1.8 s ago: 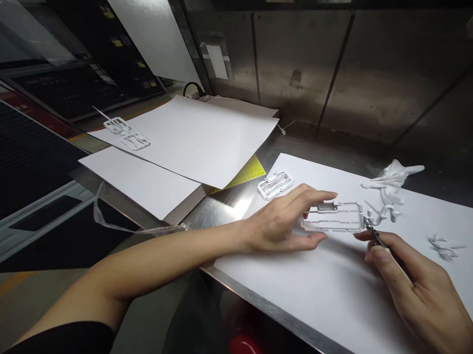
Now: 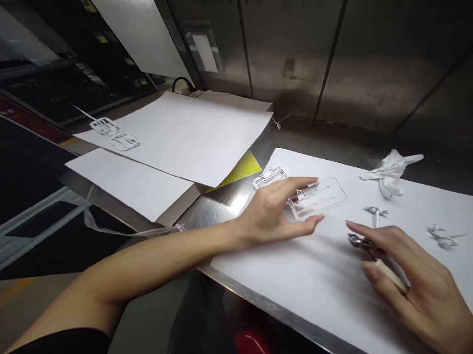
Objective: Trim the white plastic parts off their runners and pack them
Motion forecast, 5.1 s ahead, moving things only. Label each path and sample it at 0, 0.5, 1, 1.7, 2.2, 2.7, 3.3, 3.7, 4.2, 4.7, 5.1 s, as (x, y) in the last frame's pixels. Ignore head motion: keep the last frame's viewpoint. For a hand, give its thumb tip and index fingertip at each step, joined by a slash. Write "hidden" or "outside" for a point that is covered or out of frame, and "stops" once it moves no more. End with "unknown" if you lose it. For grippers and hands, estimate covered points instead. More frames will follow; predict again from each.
beige-handled cutting pliers: (377, 258) (330, 273) stops
white rectangular plastic frame: (318, 198) (280, 161) hidden hidden hidden hidden hidden hidden hidden hidden hidden
stack of white plastic frames: (271, 178) (271, 178) (286, 177) (285, 174) (283, 175) (281, 177) (287, 191) (279, 204) (289, 202) (284, 205) (282, 206)
white plastic runner offcut: (375, 212) (375, 212) (395, 216) (467, 265) hidden hidden hidden hidden hidden hidden hidden
small bunch of white runner scraps: (443, 237) (443, 237) (443, 237) (443, 250) hidden hidden hidden hidden hidden hidden hidden
left hand: (318, 218)/(318, 184) (284, 175)/(273, 161) (284, 186)/(280, 165) (289, 183)/(291, 161) unknown
right hand: (363, 262)/(347, 228) (375, 234)/(364, 210) (374, 210)/(372, 201) (434, 251)/(441, 250) unknown

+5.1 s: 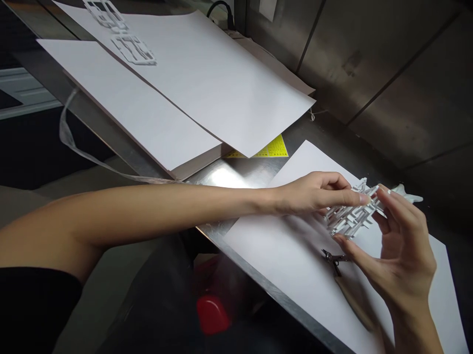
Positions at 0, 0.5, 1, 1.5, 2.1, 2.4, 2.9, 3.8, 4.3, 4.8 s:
stack of white plastic frames: (353, 211) (360, 212) (362, 214) (361, 214) (360, 214) (360, 214) (357, 218) (380, 224) (359, 225) (359, 234)
left hand: (391, 207)/(353, 201) (396, 207)/(360, 202) (396, 215)/(361, 205) (383, 229)/(358, 211) (384, 229)/(360, 209) (379, 234)/(361, 209) (383, 236)/(358, 216) (363, 249)/(392, 200) (351, 249)/(366, 218) (347, 254)/(372, 231)
right hand: (335, 236)/(387, 193) (335, 239)/(395, 194) (331, 239)/(395, 194) (333, 237)/(401, 190) (332, 237)/(400, 190) (334, 236)/(399, 190) (325, 240)/(387, 191) (406, 226)/(364, 195) (379, 221)/(337, 216) (377, 240)/(336, 210)

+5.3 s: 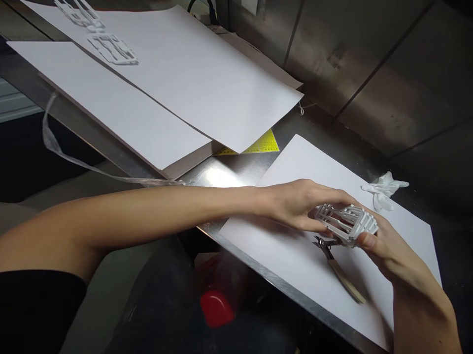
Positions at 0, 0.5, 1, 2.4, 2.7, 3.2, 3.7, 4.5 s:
stack of white plastic frames: (346, 222) (347, 224) (350, 231) (348, 207) (344, 208) stops
left hand: (334, 236)/(359, 217) (325, 226)/(362, 215) (320, 226)/(358, 218) (367, 222)/(353, 214) (360, 228)/(352, 210) (354, 234)/(351, 209) stops
right hand: (351, 232)/(325, 199) (346, 240)/(336, 189) (348, 250)/(336, 190) (317, 226)/(385, 171) (315, 226)/(378, 174) (314, 226)/(381, 174) (314, 226)/(384, 175) (310, 225)/(381, 175)

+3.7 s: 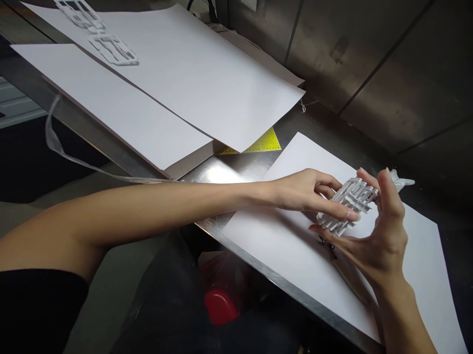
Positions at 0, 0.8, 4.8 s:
right hand: (318, 225)/(390, 173) (314, 224)/(387, 173) outside

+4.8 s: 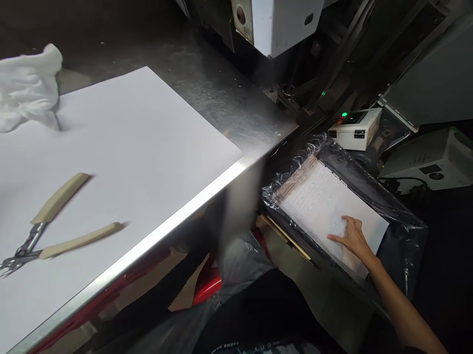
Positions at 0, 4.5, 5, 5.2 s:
right hand: (332, 226)/(342, 215) (326, 225)/(331, 215) stops

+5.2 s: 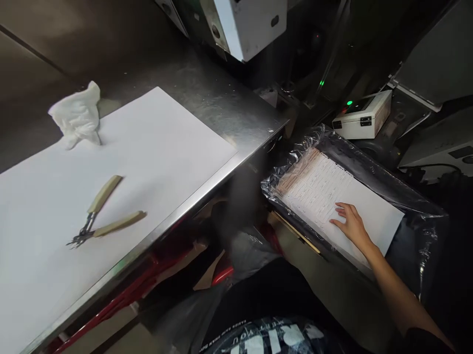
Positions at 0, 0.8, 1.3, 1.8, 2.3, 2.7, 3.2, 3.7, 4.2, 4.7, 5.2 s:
stack of white plastic frames: hidden (334, 222) (366, 196) (365, 200) (358, 196) (357, 195) (356, 193) hidden hidden hidden hidden
right hand: (331, 213)/(335, 205) (324, 232)/(331, 209) (362, 198)/(371, 197) (358, 205)/(365, 199) (348, 192)/(355, 190) (348, 190)/(354, 189) (348, 191)/(355, 188) (358, 218)/(365, 215) (343, 211)/(349, 206) (341, 208)/(347, 203) (339, 208)/(346, 201)

